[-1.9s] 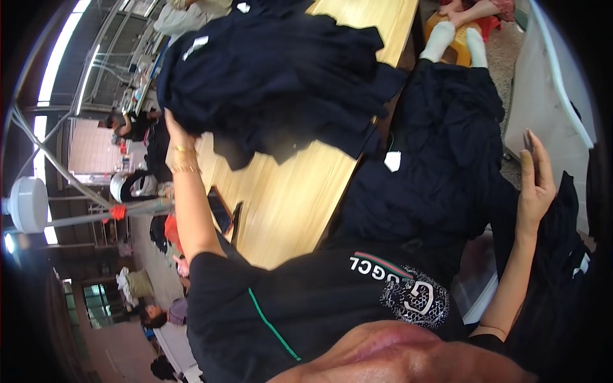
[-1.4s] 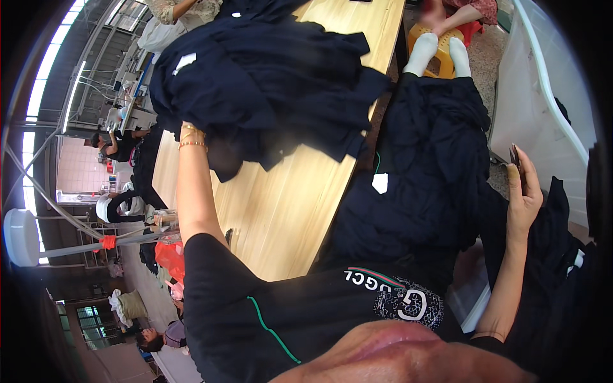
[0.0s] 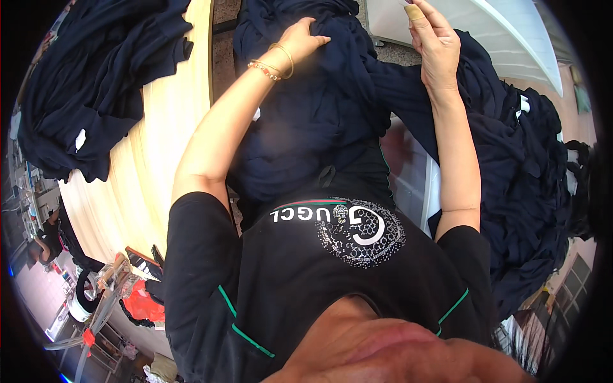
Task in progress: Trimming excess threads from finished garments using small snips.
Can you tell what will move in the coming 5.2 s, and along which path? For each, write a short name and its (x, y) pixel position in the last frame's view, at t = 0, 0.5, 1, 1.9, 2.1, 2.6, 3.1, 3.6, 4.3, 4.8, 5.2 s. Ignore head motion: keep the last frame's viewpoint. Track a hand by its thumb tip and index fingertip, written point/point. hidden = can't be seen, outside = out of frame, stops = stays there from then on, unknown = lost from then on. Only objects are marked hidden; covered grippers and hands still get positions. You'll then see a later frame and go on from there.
small thread snips: (410, 3) hidden hidden hidden hidden hidden (321, 45) (449, 34) (351, 52) (407, 22) (460, 5)
navy garment with white tag: (306, 77) (294, 102) (299, 105) (315, 107) (300, 105) (312, 87) (324, 81) (340, 73) (334, 97) (338, 82) (341, 76)
left hand: (328, 35)/(310, 16) (203, 228)/(243, 231) (291, 71)/(285, 53) (325, 82)/(319, 73) (351, 129)/(359, 122) (331, 118)/(326, 111) (298, 85)/(295, 65) (291, 63)/(278, 59) (311, 87)/(306, 68) (308, 68)/(305, 49) (292, 65)/(294, 58)
right hand: (408, 8)/outside (431, 5)/outside (421, 3)/outside (394, 16)/(389, 3) (393, 17)/(388, 5) (347, 34)/(348, 28) (320, 57)/(330, 50) (430, 54)/(427, 50) (346, 55)/(341, 50) (379, 34)/(377, 31) (428, 7)/outside

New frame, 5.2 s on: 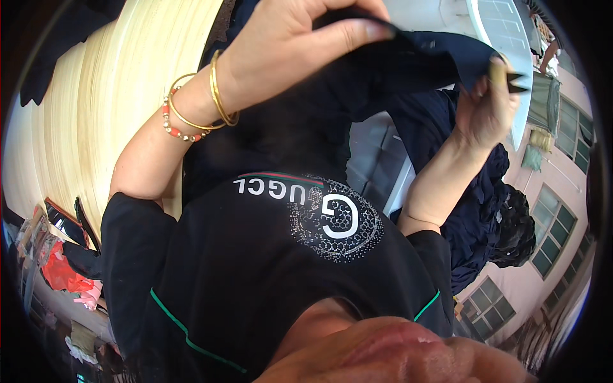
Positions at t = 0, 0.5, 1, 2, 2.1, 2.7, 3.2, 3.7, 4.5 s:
small thread snips: (511, 82) (428, 33) (387, 38) (380, 32) (383, 31) (456, 50) (380, 41) (374, 39) (427, 39)
navy garment with white tag: (393, 67) (337, 45) (320, 52) (325, 56) (324, 57) (354, 52) (330, 62) (330, 66) (339, 58)
left hand: (365, 32)/(370, 28) outside (318, 5)/outside (335, 12)/(346, 5) (336, 13)/(347, 5) (341, 24)/(349, 26) (346, 24)/(358, 28) (345, 27)/(356, 30) (339, 29)/(351, 32)
right hand: (490, 66)/(483, 48) (423, 36)/(423, 19) (374, 40)/(389, 10) (371, 39)/(380, 14) (371, 38)/(381, 13) (435, 41)/(431, 33) (371, 49)/(378, 19) (370, 47)/(374, 25) (403, 25)/(401, 26)

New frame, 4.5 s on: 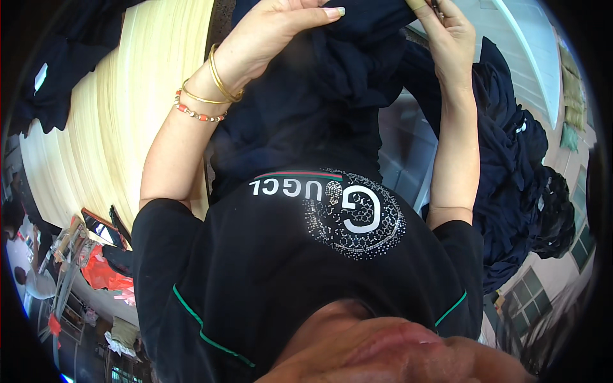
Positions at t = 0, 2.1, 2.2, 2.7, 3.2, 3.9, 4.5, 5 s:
small thread snips: (436, 8) hidden hidden hidden hidden (379, 15) (371, 24) (369, 24)
navy garment with white tag: (359, 43) (76, 85) (94, 113) stops
navy garment with white tag: hidden (307, 46) (307, 46) (310, 27) (372, 8) (315, 19) (301, 21) (309, 18)

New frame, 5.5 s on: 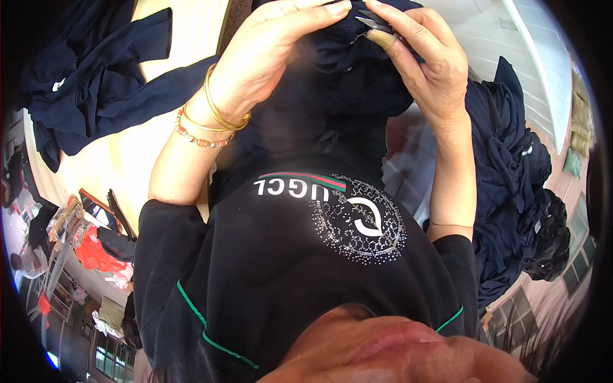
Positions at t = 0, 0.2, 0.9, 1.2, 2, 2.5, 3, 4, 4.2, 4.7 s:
small thread snips: (381, 27) (385, 25) (474, 19) (414, 28) (397, 20) (374, 14) (379, 14) (359, 34) (356, 37) (359, 29)
navy garment with white tag: (340, 38) (342, 41) (385, 26) (362, 28) (354, 35) (340, 19) (341, 30) (332, 18) (332, 19) (325, 23)
left hand: (329, 5)/(353, 12) (332, 5)/(358, 13) (349, 4)/(371, 1) (337, 10)/(357, 4) (327, 0)/outside outside outside outside outside outside
right hand: (374, 35)/(371, 0) (376, 30)/(376, 1) (451, 12)/(448, 14) (394, 31)/outside (388, 27)/(387, 2) (362, 27)/outside (363, 17)/outside (345, 43)/(342, 14) (341, 48)/(339, 19) (344, 36)/(355, 14)

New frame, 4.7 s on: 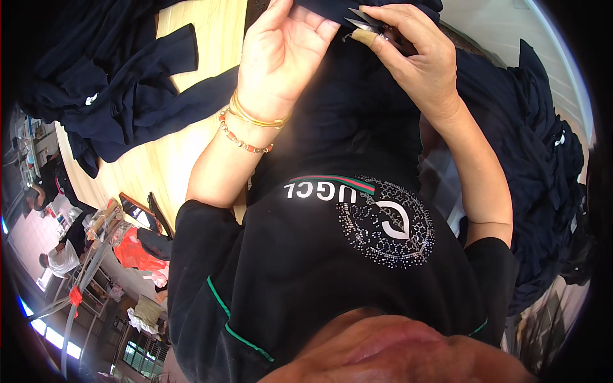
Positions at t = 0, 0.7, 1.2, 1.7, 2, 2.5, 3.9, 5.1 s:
navy garment with white tag: (340, 24) (338, 21) (337, 19) (336, 19) (335, 19) hidden (121, 99) (137, 111)
navy garment with white tag: hidden hidden hidden hidden hidden hidden (391, 74) (333, 68)

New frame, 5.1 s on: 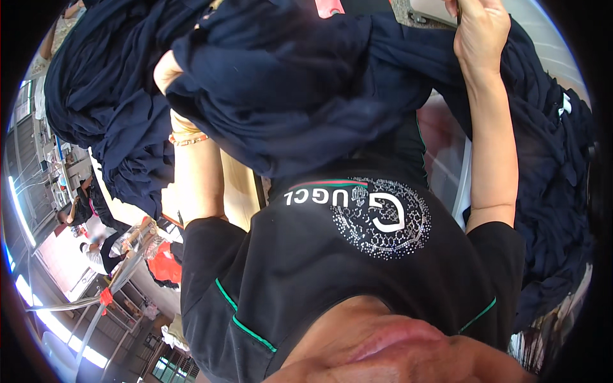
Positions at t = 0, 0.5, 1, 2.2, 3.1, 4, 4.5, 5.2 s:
small thread snips: hidden hidden hidden hidden hidden outside (360, 23) (351, 31)
navy garment with white tag: (292, 86) (306, 99) (334, 99) (335, 51) (434, 44) (393, 40) (368, 63) (375, 67)
left hand: (157, 57)/(163, 27) (226, 32)/(225, 5) (290, 62)/(298, 34) (310, 65)/(293, 41) outside (326, 34)/(334, 29) (306, 26)/(326, 24) (319, 30)/(331, 36)

